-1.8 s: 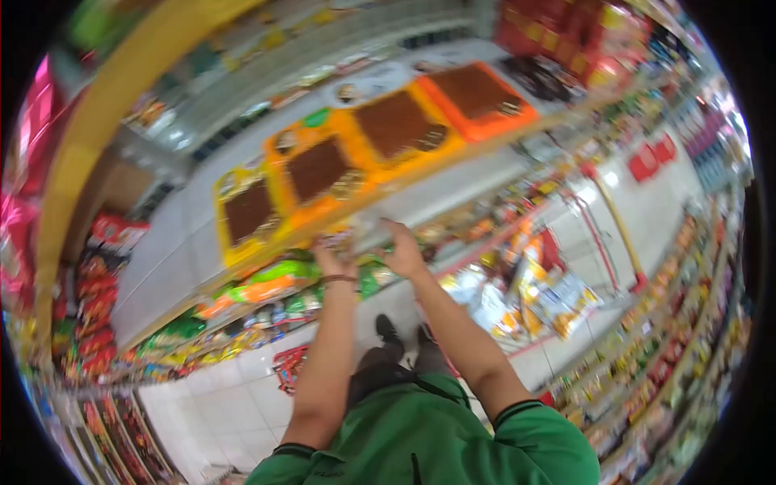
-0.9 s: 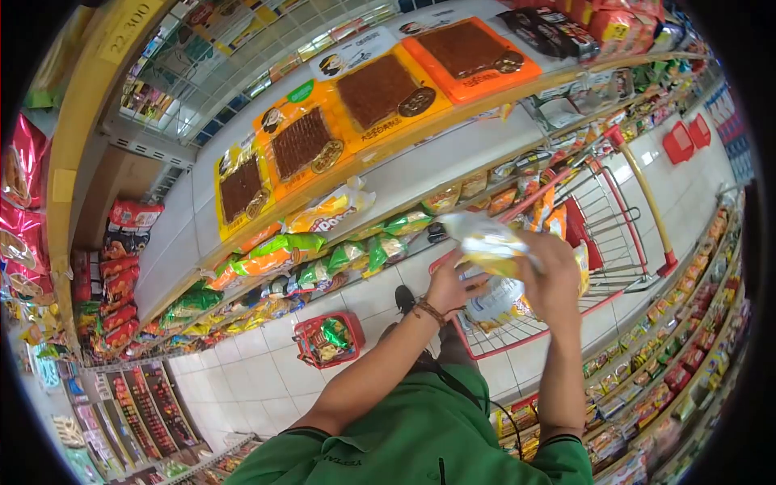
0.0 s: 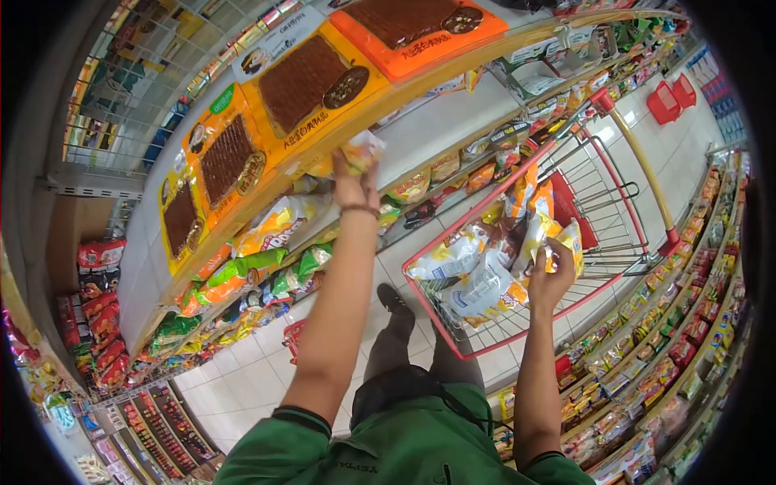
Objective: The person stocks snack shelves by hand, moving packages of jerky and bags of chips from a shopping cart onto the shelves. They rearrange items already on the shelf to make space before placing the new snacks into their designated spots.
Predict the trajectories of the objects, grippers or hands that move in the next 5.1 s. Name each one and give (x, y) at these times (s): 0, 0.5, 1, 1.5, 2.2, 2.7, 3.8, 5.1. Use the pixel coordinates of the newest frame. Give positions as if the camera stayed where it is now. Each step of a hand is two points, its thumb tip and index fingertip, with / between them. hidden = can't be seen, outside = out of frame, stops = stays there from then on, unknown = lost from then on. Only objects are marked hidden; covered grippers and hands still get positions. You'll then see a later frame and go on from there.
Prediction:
yellow and white Japota chip bag: (358, 154) (372, 168) (327, 184) (342, 163) (325, 179) (338, 161) (311, 179) hidden
yellow and white Japota chip bag: (480, 292) (480, 292) (480, 292) (480, 292) (480, 292) (476, 291) (369, 208) (344, 178)
left hand: (335, 152)/(340, 152) (371, 188)/(345, 161) (383, 192)/(376, 189) (324, 157)/(335, 152) (327, 121)/(334, 122) (318, 140)/(330, 138) (366, 259)/(342, 243) (335, 191)/(335, 157)
right hand: (540, 251)/(546, 240) (378, 178)/(401, 145) (338, 146)/(342, 126) (363, 141)/(369, 123) (522, 269)/(527, 260) (494, 290)/(509, 263) (395, 210)/(401, 201) (340, 190)/(348, 141)

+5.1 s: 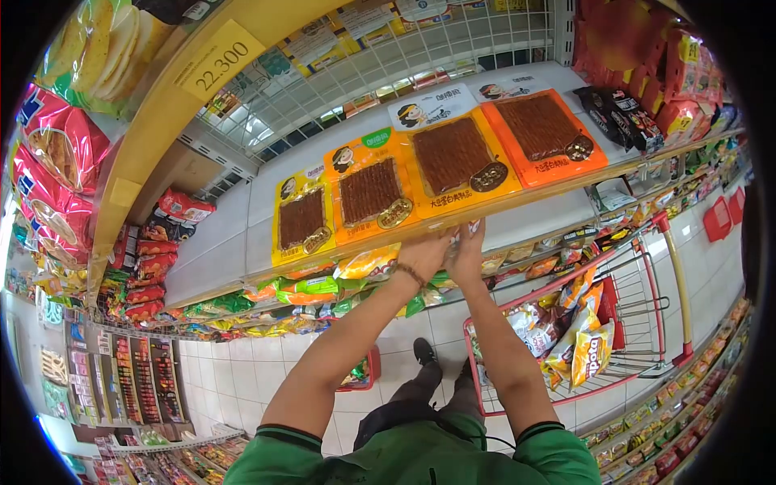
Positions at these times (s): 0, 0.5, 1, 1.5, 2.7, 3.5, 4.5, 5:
yellow and white Japota chip bag: (453, 240) (460, 232) (451, 233) (443, 236) (462, 251) (469, 267) (448, 241) (448, 230)
yellow and white Japota chip bag: hidden hidden hidden hidden hidden (550, 356) (490, 319) (467, 289)
left hand: (441, 247)/(452, 221) (437, 241)/(440, 223) (448, 257)/(453, 232) (373, 247)/(364, 252) (375, 255)/(386, 246) (480, 330)/(483, 329) (472, 282)/(469, 262) (455, 250)/(455, 246)
right hand: (443, 247)/(466, 212) (459, 243)/(485, 211) (465, 222)/(482, 216) (475, 217)/(487, 221) (493, 253)/(493, 257) (582, 372)/(587, 353) (510, 317)/(501, 293) (506, 284)/(480, 270)

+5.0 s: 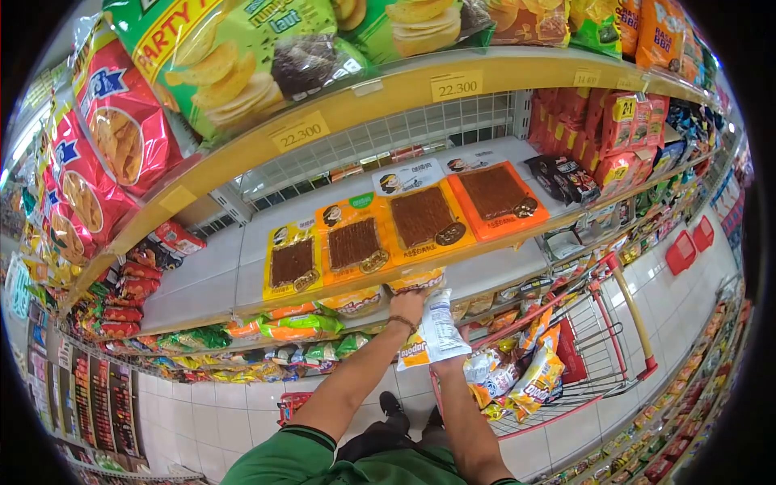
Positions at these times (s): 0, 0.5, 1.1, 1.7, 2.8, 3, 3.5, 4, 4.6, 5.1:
yellow and white Japota chip bag: (432, 332) (435, 295) (424, 294) (432, 296) (423, 303) stops
yellow and white Japota chip bag: (481, 365) (481, 365) (481, 365) (481, 365) (449, 408) (435, 398) (390, 399) (384, 401) (376, 408) (393, 422)
left hand: (421, 299)/(421, 296) (423, 324)/(431, 299) (411, 290)/(408, 272) (413, 305)/(412, 278) (422, 384)/(431, 390) (418, 397)/(415, 384) (353, 397)/(342, 391) (360, 405)/(348, 404) (380, 408)/(368, 399) (386, 425)/(374, 411)
right hand: (467, 326)/(444, 315) (463, 292)/(439, 281) (413, 314)/(451, 290) (439, 332)/(471, 309) (478, 437)/(480, 438) (478, 432)/(477, 427) (427, 396)/(420, 387) (416, 393)/(411, 385) (424, 390)/(425, 379) (404, 413)/(412, 405)

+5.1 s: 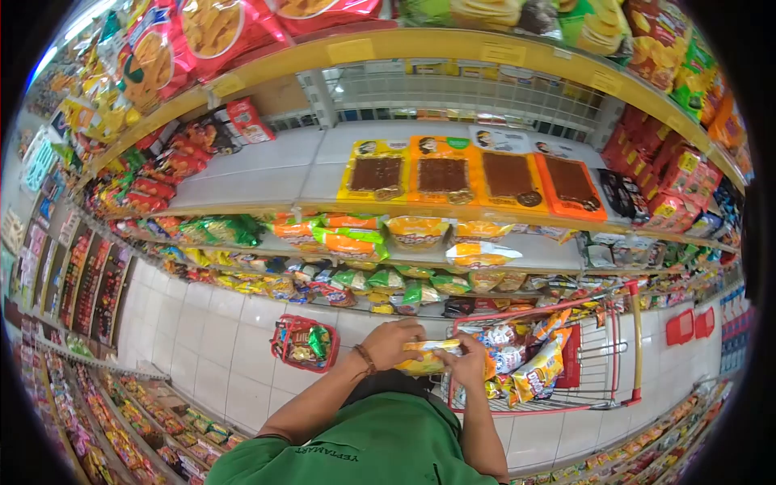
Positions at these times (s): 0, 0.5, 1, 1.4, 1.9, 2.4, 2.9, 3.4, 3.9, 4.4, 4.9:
yellow and white Japota chip bag: (427, 356) (444, 351) (440, 341) (414, 358) (414, 327) (448, 330) (424, 303) (411, 292) (409, 279) (430, 270) (432, 243)
left hand: (423, 356)/(416, 339) (431, 346)/(429, 335) (417, 324)/(407, 316) (379, 310)/(379, 307) (387, 271)/(397, 280) (409, 298)/(420, 291) (425, 266)/(432, 256) (426, 262)/(428, 258) (391, 313)/(416, 272) (421, 269)/(431, 244) (422, 251)/(437, 230)
right hand: (436, 352)/(447, 346) (452, 369)/(463, 342) (489, 339)/(456, 332) (437, 337)/(420, 338) (448, 328)/(438, 303) (482, 304)/(452, 297) (460, 313)/(441, 304) (437, 313)/(424, 297) (433, 296)/(423, 286) (444, 285)/(433, 263) (444, 255)/(438, 242)

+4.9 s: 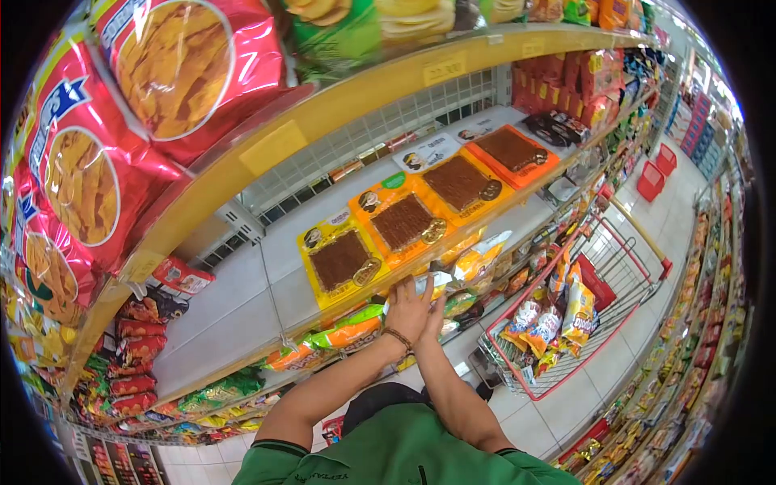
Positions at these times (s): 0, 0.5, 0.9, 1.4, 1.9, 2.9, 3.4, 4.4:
left hand: (426, 301)/(428, 274) (427, 305)/(427, 267) (422, 305)/(434, 274) (428, 301)/(437, 277) (405, 360)/(393, 340) (272, 365)/(272, 356) (259, 365)/(269, 351) (515, 379)/(494, 358)
right hand: (442, 288)/(427, 280) (440, 285)/(432, 282) (495, 279)/(494, 273) (480, 250)/(488, 249) (490, 277)/(485, 274) (366, 360)/(357, 349) (425, 364)/(420, 354) (594, 323)/(598, 314)

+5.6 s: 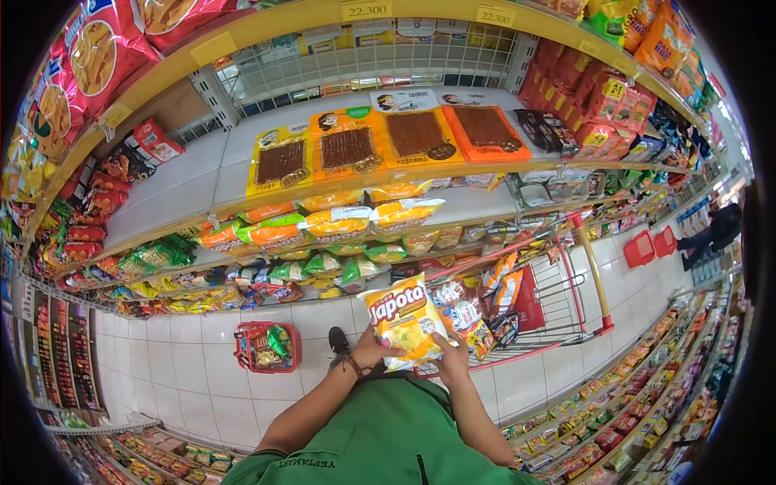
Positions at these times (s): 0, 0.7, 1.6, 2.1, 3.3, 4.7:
yellow and white Japota chip bag: (406, 321) (436, 261) (394, 202) (389, 201) (419, 220) (354, 193)
left hand: (403, 348)/(392, 321) (377, 255)/(393, 255) (331, 224)/(373, 212) (339, 218)/(366, 215) (367, 220)/(380, 211) (367, 233)/(388, 231)
right hand: (435, 334)/(441, 330) (445, 286)/(454, 273) (393, 189)/(404, 182) (384, 190)/(409, 185) (428, 240)/(437, 231) (338, 174)/(342, 175)

